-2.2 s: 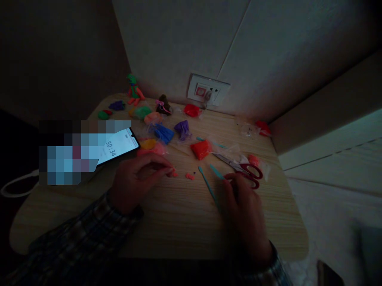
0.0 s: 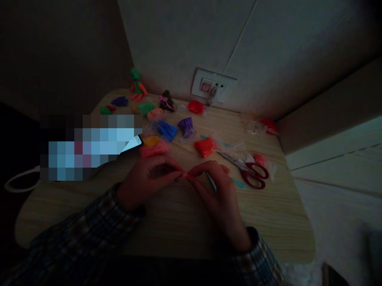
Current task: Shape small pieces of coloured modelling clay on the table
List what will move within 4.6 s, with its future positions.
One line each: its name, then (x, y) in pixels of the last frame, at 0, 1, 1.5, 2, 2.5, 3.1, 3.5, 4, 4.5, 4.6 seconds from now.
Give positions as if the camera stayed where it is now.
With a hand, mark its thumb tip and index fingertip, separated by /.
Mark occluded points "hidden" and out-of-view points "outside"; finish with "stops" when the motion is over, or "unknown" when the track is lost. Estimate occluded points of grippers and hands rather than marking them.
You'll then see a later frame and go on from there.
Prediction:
teal plastic clay knife: (235, 182) (235, 182) (235, 182) (235, 182) (225, 176) (227, 178) (225, 180) (212, 217) (214, 221) (211, 214)
small coral-pink clay piece: (184, 175) (185, 175) (185, 177) (185, 177) (188, 190) (188, 193) (187, 192) stops
left hand: (183, 174)/(180, 174) (183, 177)/(181, 174) (185, 177)/(180, 178) (184, 179)/(183, 176) (187, 187)/(188, 191) (184, 192)/(187, 193) (180, 191)/(186, 190) (182, 191)/(182, 190) (171, 195)/(175, 194) (168, 199)/(171, 200)
right hand: (189, 177)/(188, 178) (189, 177)/(190, 179) (187, 179)/(189, 180) (186, 179)/(186, 181) (228, 172)/(226, 173) (231, 177)/(230, 177) (231, 177)/(230, 182) (220, 190)/(219, 191) (214, 211)/(213, 218) (214, 206)/(211, 215)

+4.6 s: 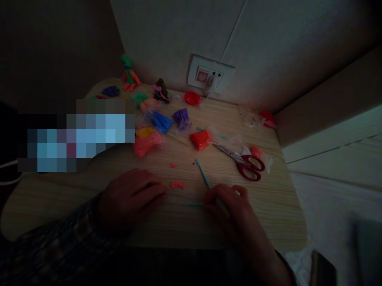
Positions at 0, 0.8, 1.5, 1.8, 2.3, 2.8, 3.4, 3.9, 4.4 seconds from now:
teal plastic clay knife: (205, 206) (186, 183) (185, 184) (185, 184) (187, 185) (196, 187) (196, 187) (196, 187) (192, 187)
thin teal sculpting tool: (205, 180) (205, 180) (205, 180) (205, 180) (205, 180) (202, 188) (215, 192) (224, 166) (213, 158)
left hand: (160, 192)/(164, 192) (161, 195)/(163, 194) (163, 193)/(171, 187) (166, 192)/(172, 188) (161, 193)/(173, 185) (164, 194)/(177, 185) (163, 194)/(176, 185) (163, 194)/(177, 185) (164, 199)/(178, 192)
right hand: (209, 198)/(206, 206) (191, 180)/(191, 183) (192, 179)/(195, 179) (191, 178)/(197, 178) (192, 180)/(196, 180) (215, 169)/(217, 174) (223, 191)/(221, 189) (234, 171)/(232, 171) (192, 184)/(189, 186)

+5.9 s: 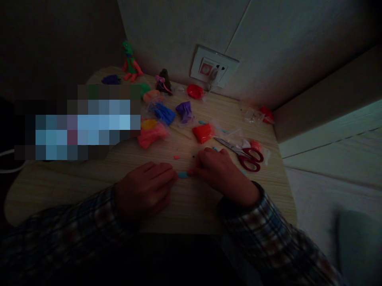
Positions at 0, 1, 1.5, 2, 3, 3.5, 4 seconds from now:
teal plastic clay knife: (186, 174) (199, 165) (204, 163) (207, 163) (210, 167) stops
small coral-pink clay piece: hidden (181, 176) (182, 177) (182, 175) (170, 179) (169, 178) (170, 181)
left hand: (174, 185)/(178, 183) (166, 188)/(181, 180) (176, 190)/(186, 177) (174, 188)/(187, 178) (171, 183)/(172, 174) (165, 181)/(167, 179) (165, 181)/(169, 181)
right hand: (192, 169)/(200, 171) (202, 162)/(208, 164) (207, 161)/(212, 163) (210, 161)/(215, 164) (215, 170)/(214, 167) (190, 179)/(182, 169) (173, 182)/(171, 177)

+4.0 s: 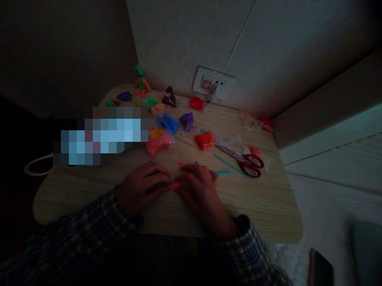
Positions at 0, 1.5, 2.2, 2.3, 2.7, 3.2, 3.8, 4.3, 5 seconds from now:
small coral-pink clay piece: (174, 186) (182, 184) stops
left hand: (170, 185)/(173, 185) (177, 190)/(183, 187) (177, 193)/(185, 189) (177, 192)/(184, 189) (173, 188)/(183, 183) (176, 192)/(184, 186) stops
right hand: (177, 187)/(175, 182) (202, 198)/(192, 193) (202, 206)/(186, 192) (201, 205)/(187, 190) (195, 201)/(183, 187) (197, 202)/(184, 190) (198, 211)/(187, 193) (196, 210)/(186, 190) (197, 209)/(186, 189)

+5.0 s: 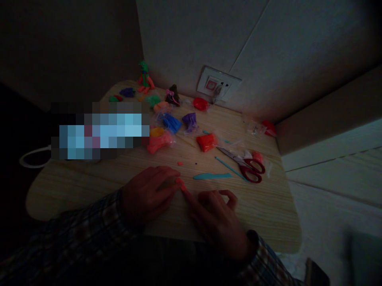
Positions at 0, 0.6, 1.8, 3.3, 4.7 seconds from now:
left hand: (171, 192)/(181, 186) (170, 190)/(181, 182) (168, 190)/(179, 184) (171, 187)/(180, 182) (168, 185)/(177, 179)
right hand: (195, 211)/(185, 190) (194, 207)/(185, 189) (192, 202)/(183, 186) (197, 203)/(187, 188) (201, 200)/(190, 185)

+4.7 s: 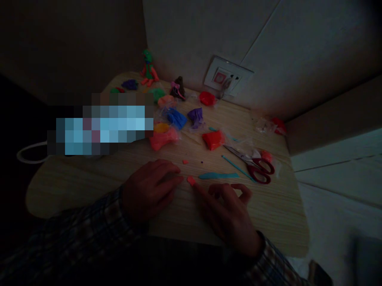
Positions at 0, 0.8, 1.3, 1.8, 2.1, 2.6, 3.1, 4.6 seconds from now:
left hand: (173, 184)/(182, 178) (175, 186)/(184, 180) (174, 186)/(182, 181) (175, 186)/(183, 181) (175, 186)/(183, 181) (172, 184)/(182, 181) (172, 184)/(182, 181) (203, 185)/(197, 183)
right hand: (207, 200)/(195, 184) (202, 194)/(191, 179) (199, 192)/(190, 175) (197, 187)/(186, 170) (194, 184)/(184, 169) (203, 177)/(192, 163) (195, 173)/(190, 176) (193, 183)/(197, 189)

